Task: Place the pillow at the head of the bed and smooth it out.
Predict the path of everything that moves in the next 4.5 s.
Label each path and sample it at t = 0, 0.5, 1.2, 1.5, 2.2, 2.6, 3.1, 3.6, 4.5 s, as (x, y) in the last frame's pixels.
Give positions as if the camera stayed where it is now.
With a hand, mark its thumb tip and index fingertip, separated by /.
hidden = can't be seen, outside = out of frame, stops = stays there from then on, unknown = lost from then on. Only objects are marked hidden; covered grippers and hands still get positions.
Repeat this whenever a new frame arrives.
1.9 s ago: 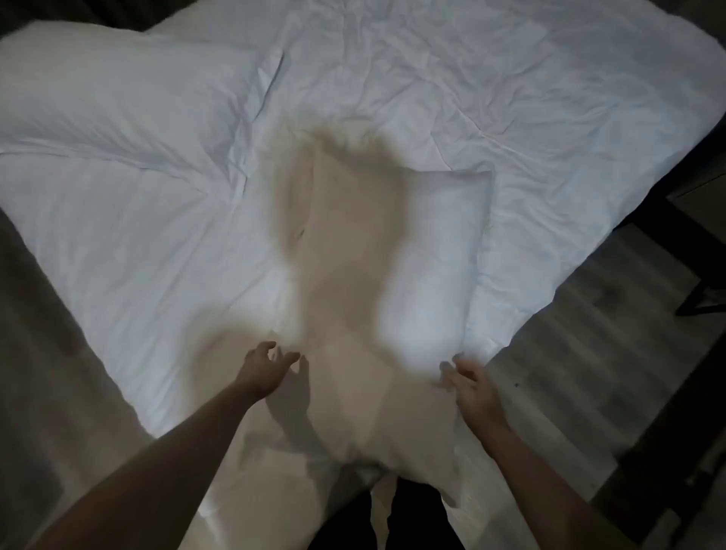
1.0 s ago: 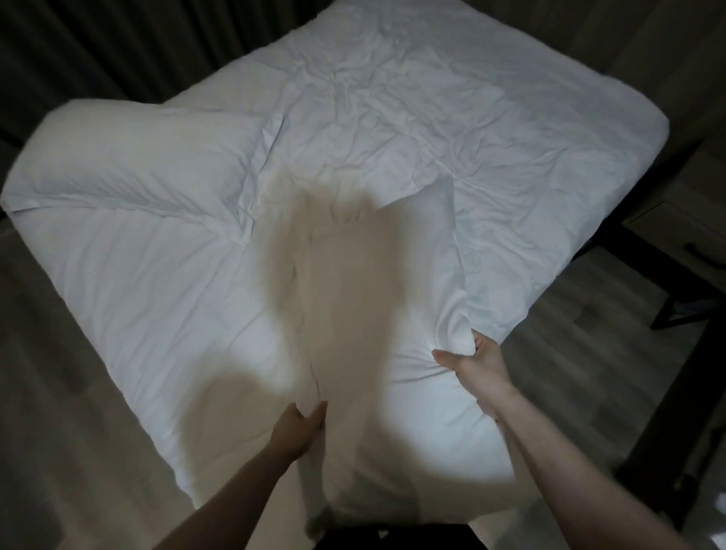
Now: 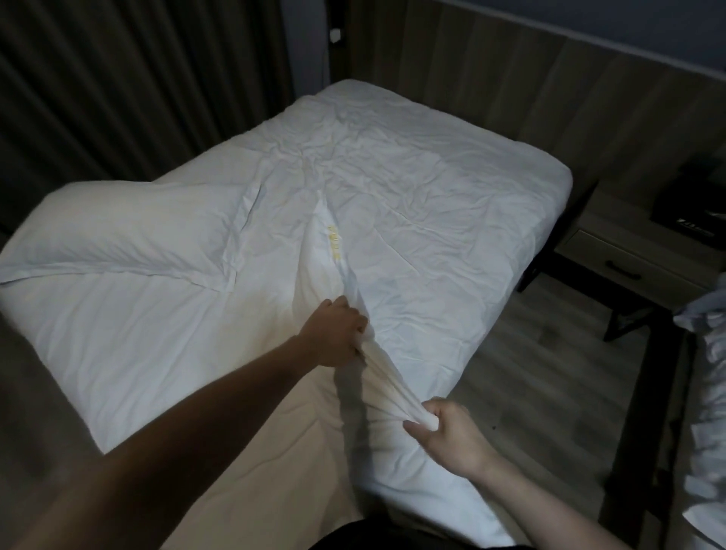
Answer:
white pillow: (369, 403) (451, 353) (570, 236) (584, 191) (596, 128) (595, 119) (577, 106) (573, 90) (582, 95)
left hand: (361, 351)/(358, 332) (417, 257)/(410, 268) (545, 153)/(536, 168) (570, 111)/(563, 124) (569, 75)/(558, 87) (567, 68)/(563, 78) (554, 55)/(550, 64) (554, 48)/(551, 53) (575, 55)/(574, 58)
right hand: (408, 420)/(419, 434) (502, 333)/(530, 347) (649, 202)/(650, 218) (662, 171)/(675, 186) (655, 105)/(662, 110) (645, 93)/(641, 104) (628, 85)/(629, 98) (623, 73)/(626, 74) (635, 81)/(634, 86)

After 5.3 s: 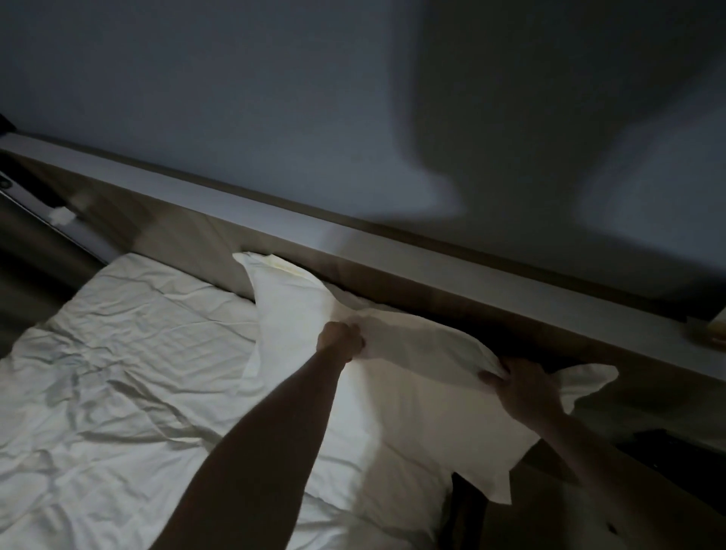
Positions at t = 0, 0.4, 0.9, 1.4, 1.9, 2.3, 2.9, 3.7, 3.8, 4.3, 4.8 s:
left hand: (355, 324)/(353, 340) (367, 338)/(368, 361) (348, 282)/(352, 300) (337, 286)/(331, 283) (298, 279)/(278, 257) (290, 287)/(291, 268) (292, 276)/(278, 263) (347, 352)/(335, 307) (350, 373)/(339, 331) outside outside
right hand: (478, 372)/(492, 378) (502, 382)/(510, 389) (517, 336)/(511, 342) (510, 382)/(529, 358) (487, 368)/(504, 337) (516, 400)/(535, 363) (502, 410)/(520, 368) (516, 409)/(542, 359) (505, 420)/(522, 373) outside outside

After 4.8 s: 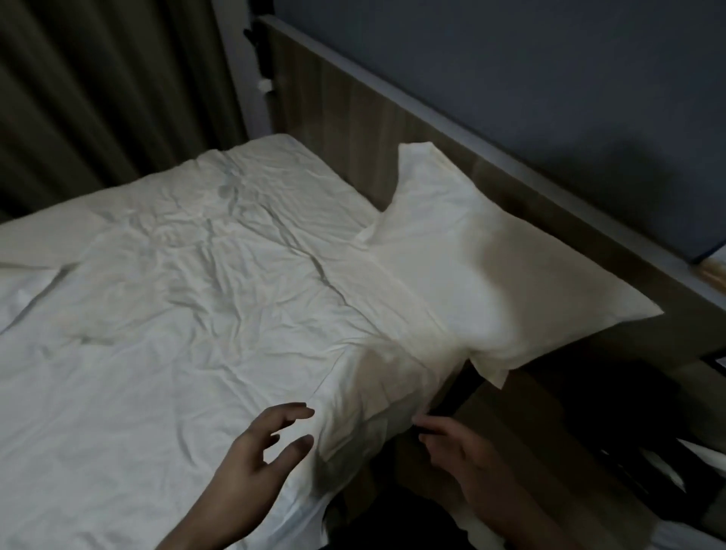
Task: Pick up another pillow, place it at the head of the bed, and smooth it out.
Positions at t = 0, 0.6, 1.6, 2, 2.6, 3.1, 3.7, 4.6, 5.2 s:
left hand: (308, 441)/(316, 414) outside unknown
right hand: (424, 431)/(412, 418) outside unknown

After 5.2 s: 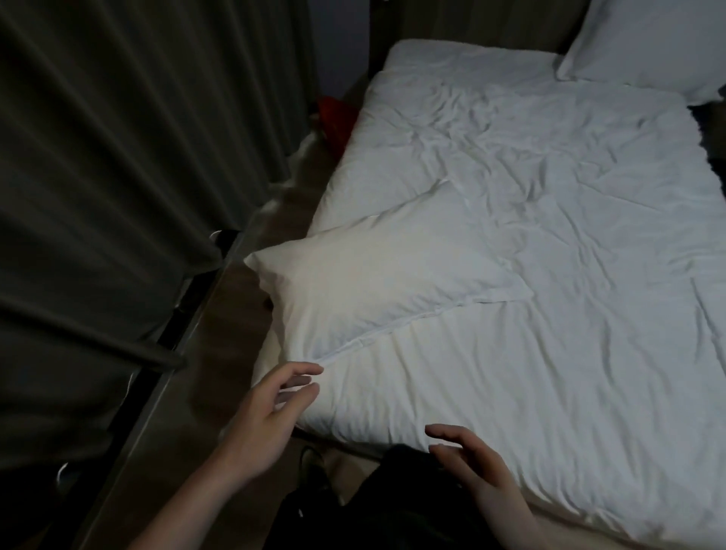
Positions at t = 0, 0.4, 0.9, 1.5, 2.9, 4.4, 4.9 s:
white pillow: (383, 272) (383, 272) (383, 272) (380, 268) (233, 305) (283, 305) (265, 214)
left hand: (318, 389)/(326, 376) (276, 368)/(284, 364) (274, 302)/(271, 307) (306, 269)/(294, 273) (115, 287)/(142, 271) (199, 235)/(197, 232) (169, 121)/(163, 114)
right hand: (437, 453)/(428, 436) (382, 372)/(380, 362) (336, 344)/(333, 336) (303, 345)/(306, 342) (245, 231)/(254, 255) (310, 241)/(315, 262) (241, 118)/(239, 139)

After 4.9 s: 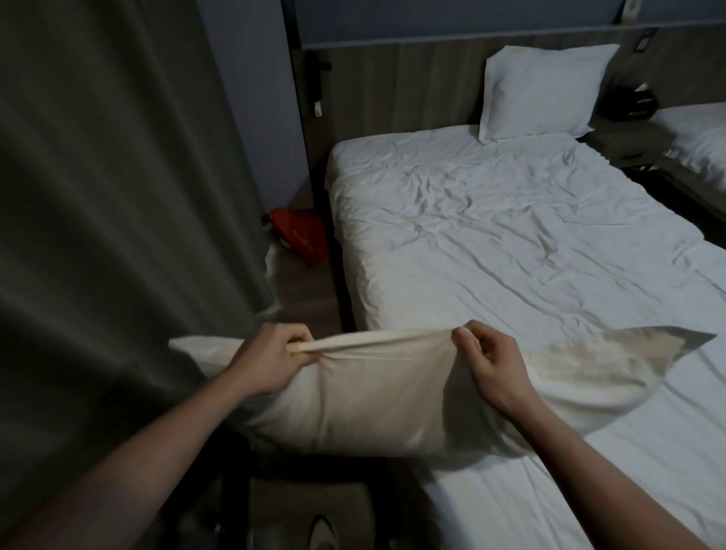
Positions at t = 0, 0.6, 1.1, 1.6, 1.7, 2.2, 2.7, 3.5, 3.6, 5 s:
white pillow: (408, 391) (358, 238) (349, 138) (329, 108) (329, 101) (346, 75) (347, 54) (359, 62) (363, 69) (386, 103)
left hand: (315, 349)/(309, 346) (281, 165)/(278, 167) (282, 106)/(270, 104) (288, 78)/(280, 81) (292, 73)/(285, 76) (313, 66)/(303, 66) (323, 50)/(316, 50) (348, 61)/(341, 62) (352, 63)/(345, 64) (349, 65)/(345, 70)
right hand: (455, 324)/(469, 351) (407, 173)/(415, 197) (389, 107)/(399, 128) (373, 85)/(380, 102) (374, 83)/(380, 100) (384, 72)/(388, 84) (388, 55)/(391, 67) (404, 58)/(402, 63) (406, 59)/(404, 64) (420, 70)/(424, 78)

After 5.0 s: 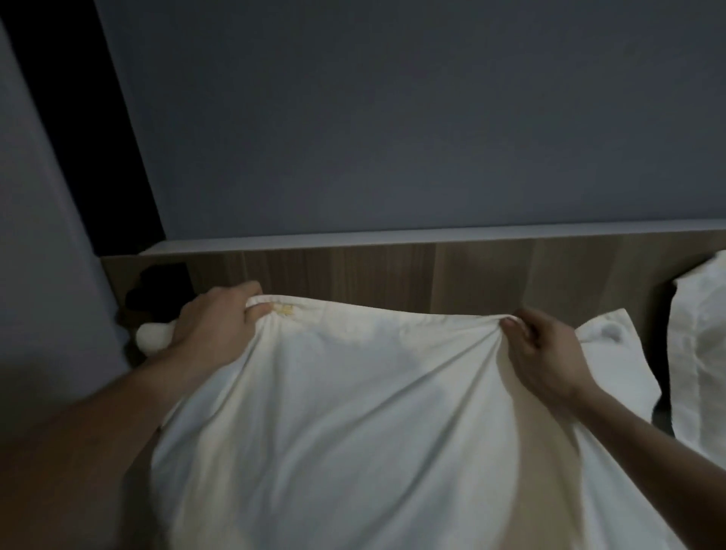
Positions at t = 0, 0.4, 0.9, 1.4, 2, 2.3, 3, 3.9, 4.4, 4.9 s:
white pillow: (391, 437) (402, 408) (427, 388) (410, 390) (404, 389) (405, 380) (416, 398) (412, 408) (422, 417) (422, 414)
left hand: (269, 301)/(254, 312) (288, 280)/(277, 288) (311, 270)/(300, 274) (305, 269)/(295, 272) (305, 271)/(295, 274) (293, 267)/(285, 273) (365, 351)/(357, 316) (392, 395)/(367, 340) (390, 342)/(380, 306) (381, 309)/(379, 317)
right hand: (508, 316)/(530, 341) (516, 298)/(520, 318) (526, 300)/(526, 314) (527, 297)/(529, 296) (554, 328)/(546, 334) (561, 267)/(550, 267) (555, 324)/(578, 303) (603, 321)/(587, 330) (605, 304)/(630, 298) (577, 309)/(592, 318)

